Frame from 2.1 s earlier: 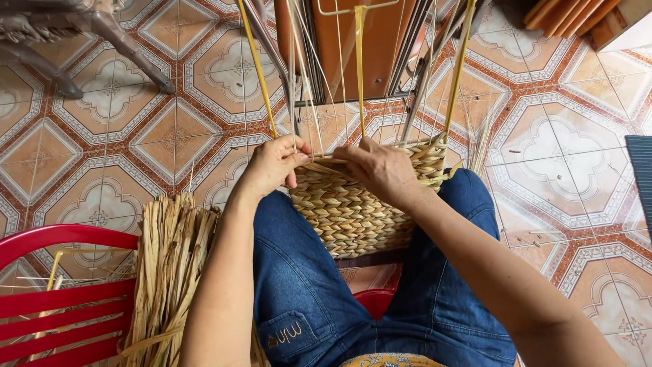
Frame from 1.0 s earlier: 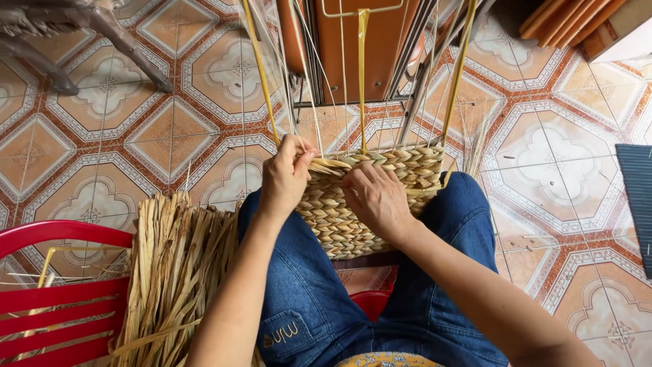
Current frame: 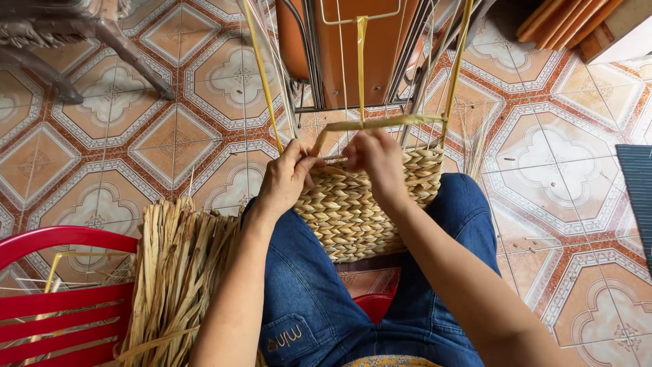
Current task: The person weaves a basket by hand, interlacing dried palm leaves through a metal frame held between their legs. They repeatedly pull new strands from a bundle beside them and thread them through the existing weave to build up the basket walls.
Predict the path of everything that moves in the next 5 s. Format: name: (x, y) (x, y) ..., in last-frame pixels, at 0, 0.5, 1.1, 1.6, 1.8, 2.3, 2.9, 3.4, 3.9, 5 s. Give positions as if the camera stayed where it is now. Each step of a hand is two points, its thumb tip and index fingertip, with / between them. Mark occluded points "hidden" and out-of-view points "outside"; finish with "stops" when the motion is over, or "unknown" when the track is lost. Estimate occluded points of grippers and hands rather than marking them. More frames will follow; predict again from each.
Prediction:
pale yellow dried leaf strand: (379, 122) (344, 163) (352, 165) (424, 180) (422, 181) (425, 181) (354, 170) (357, 175) (397, 142) (368, 172)
thin brown dried leaf strand: (331, 169) (334, 171) (338, 173) (382, 127) (376, 152) (401, 124) (357, 161) (397, 142) (448, 198) (368, 159)
left hand: (314, 157)/(311, 155) (327, 163)/(330, 156) (325, 160)/(318, 149) (330, 159)/(325, 157) (328, 161)/(326, 155) (334, 156)/(331, 152) (332, 150)/(333, 148) (338, 155)/(334, 151) (341, 156)/(338, 158) (346, 153)/(348, 151)
right hand: (351, 145)/(347, 148) (355, 170)/(358, 154) (354, 183)/(364, 176) (354, 162)/(347, 153) (349, 153)/(345, 141) (365, 158)/(349, 154) (375, 167)/(399, 168) (374, 185)/(380, 172) (365, 183)/(367, 172) (376, 165)/(371, 154)

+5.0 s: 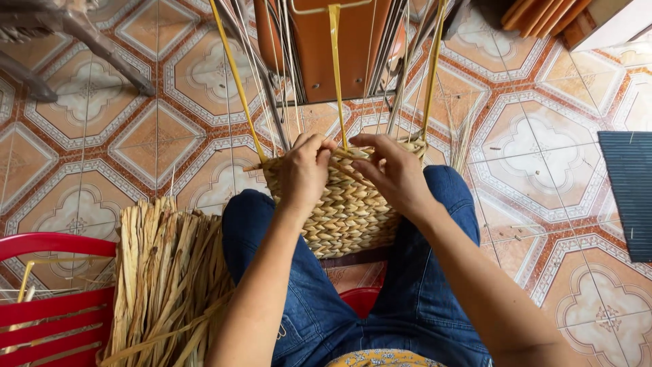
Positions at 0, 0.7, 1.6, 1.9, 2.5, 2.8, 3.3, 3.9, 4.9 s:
woven basket on a metal frame: (345, 204) (346, 204) (346, 204) (348, 203) (345, 204) (348, 202) (346, 205) (360, 201) (360, 199)
pale yellow dried leaf strand: (351, 168) (355, 158) (359, 170) (361, 171) (378, 177) (383, 178) (381, 179) (391, 170) (390, 169)
thin brown dried leaf strand: (351, 154) (347, 170) (346, 158) (340, 159) (341, 157) (345, 142) (358, 140) stops
left hand: (330, 149)/(332, 147) (322, 164)/(313, 152) (331, 163)/(328, 157) (328, 163)/(325, 158) (333, 166)/(330, 163) (334, 168)/(330, 164) (318, 171)/(315, 161) (349, 175)/(354, 152) (345, 175)/(353, 153)
right hand: (359, 160)/(354, 150) (368, 176)/(377, 164) (355, 152)/(349, 144) (350, 154)/(346, 148) (351, 101)/(346, 106) (341, 133)/(327, 137) (377, 127)/(376, 127) (356, 119)/(359, 120) (352, 137)/(350, 136)

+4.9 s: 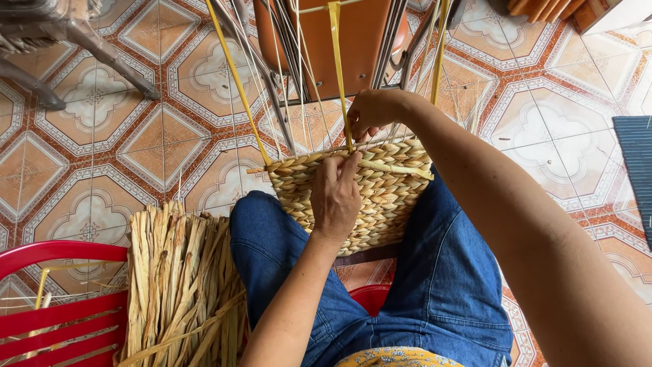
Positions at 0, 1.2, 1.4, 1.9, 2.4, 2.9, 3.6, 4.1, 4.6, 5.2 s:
woven basket on a metal frame: (365, 199) (355, 201) (359, 201) (356, 201) (354, 201) (361, 201) (354, 201) stops
pale yellow dried leaf strand: (394, 168) (367, 164) (373, 163) (378, 183) (395, 133) (391, 146) (388, 148) (399, 178) (395, 171) (392, 162)
thin brown dried leaf strand: (359, 143) (369, 152) (373, 150) (384, 148) hidden hidden (381, 156) (367, 143) hidden hidden
left hand: (349, 175)/(356, 153) (341, 179)/(339, 158) (336, 181)/(340, 154) (354, 168)/(357, 149) (351, 152)/(347, 150) (362, 147)/(361, 144) (369, 152)/(368, 144) (364, 146)/(363, 141) (372, 141)/(369, 143) (366, 140)/(362, 123)
right hand: (354, 135)/(353, 134) (386, 157)/(382, 155) (397, 151)/(390, 148) (397, 201)/(392, 192) (374, 137)/(372, 128) (388, 155)/(385, 140) (400, 177)/(390, 167) (381, 130)/(385, 126) (380, 158)/(384, 150) (407, 145)/(418, 141)

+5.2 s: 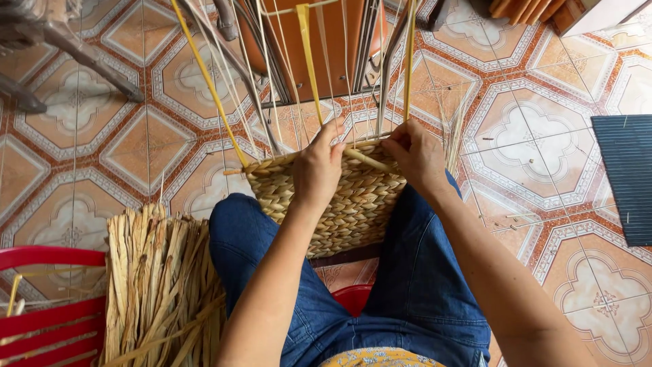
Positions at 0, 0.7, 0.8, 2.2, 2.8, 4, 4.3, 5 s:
woven basket on a metal frame: (334, 202) (332, 203) (333, 202) (328, 198) (329, 198) (332, 198) (310, 202) (349, 205)
pale yellow dried leaf strand: (369, 160) (369, 160) (369, 160) (369, 160) (369, 160) (369, 160) (369, 160) (386, 167)
long tan dried leaf strand: hidden hidden hidden hidden (163, 229) (240, 158) (259, 256) (599, 103)
left hand: (346, 138)/(342, 122) (294, 172)/(293, 154) (294, 171)/(294, 155) (183, 250)/(173, 246) (182, 233)/(176, 231) (236, 172)/(241, 166) (365, 179)/(370, 172) (359, 149)/(354, 139)
right hand: (387, 144)/(399, 139) (388, 143)/(397, 138) (388, 143)/(397, 138) (391, 138)/(399, 138) (391, 139)/(398, 138) (398, 141)/(405, 139) (393, 172)/(393, 154) (496, 147)/(511, 136)

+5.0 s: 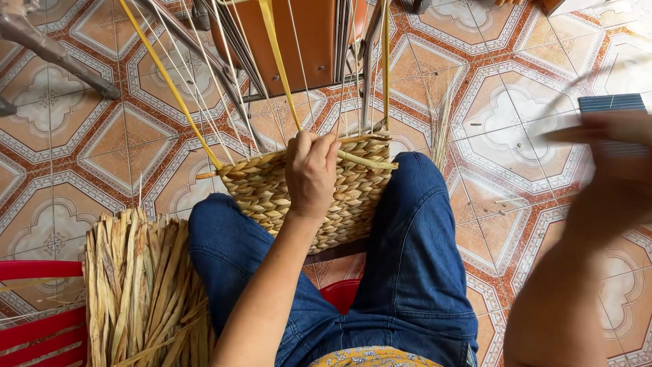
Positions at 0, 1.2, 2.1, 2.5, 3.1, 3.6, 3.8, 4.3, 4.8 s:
woven basket on a metal frame: (331, 202) (314, 202) (323, 203) (326, 206) (299, 204) (316, 202) (299, 201) (316, 204) (304, 200)
pale yellow dried leaf strand: (367, 161) (349, 161) (439, 178) (377, 142) (374, 139) (373, 151) (373, 156) (372, 168) (397, 186)
long tan dried leaf strand: (576, 87) (399, 142) (353, 117) (391, 166) (373, 160) (458, 159) (469, 134) (437, 112) (381, 145)
left hand: (338, 144)/(332, 134) (332, 141)/(326, 136) (341, 138)/(337, 137) (360, 145)/(359, 134) (345, 150)/(339, 139) (353, 143)/(352, 138) (364, 140)/(361, 138) (354, 141)/(351, 135) (363, 144)/(372, 138)
right hand: (475, 137)/(489, 124) (368, 170)/(374, 159) (386, 135)/(375, 141) (387, 144)/(385, 130) (380, 149)/(393, 133) (374, 156)/(374, 144) (376, 146)/(374, 135) (385, 122)/(380, 122) (376, 150)/(383, 134)

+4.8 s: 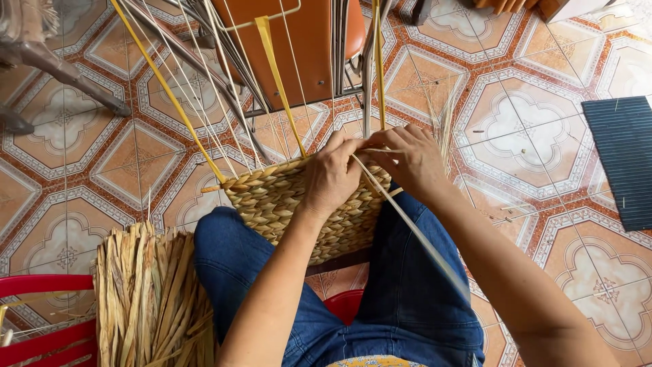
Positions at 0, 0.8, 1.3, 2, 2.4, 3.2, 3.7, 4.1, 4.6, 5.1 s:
pale yellow dried leaf strand: (392, 193) (400, 137) (405, 101) (391, 138) (378, 141) (397, 134) (404, 125) stops
long tan dried leaf strand: (375, 153) (372, 155) (374, 159) (404, 189) (405, 176) (376, 158) (436, 120) (452, 143) (450, 179) (444, 202)
left hand: (357, 152)/(365, 147) (354, 144)/(352, 143) (360, 145)/(356, 144) (370, 143)/(369, 141) (369, 136)/(369, 137) (361, 148)/(360, 133) (375, 139)/(366, 133) (376, 147)/(371, 138) (367, 151)/(367, 145) (367, 159)/(368, 155)
right hand: (370, 158)/(377, 143) (384, 171)/(383, 165) (378, 146)/(377, 132) (392, 140)/(392, 132) (396, 144)/(397, 141) (382, 164)/(379, 151) (498, 107)/(494, 103) (524, 111)/(487, 116) (476, 146)/(445, 147) (457, 153)/(431, 150)

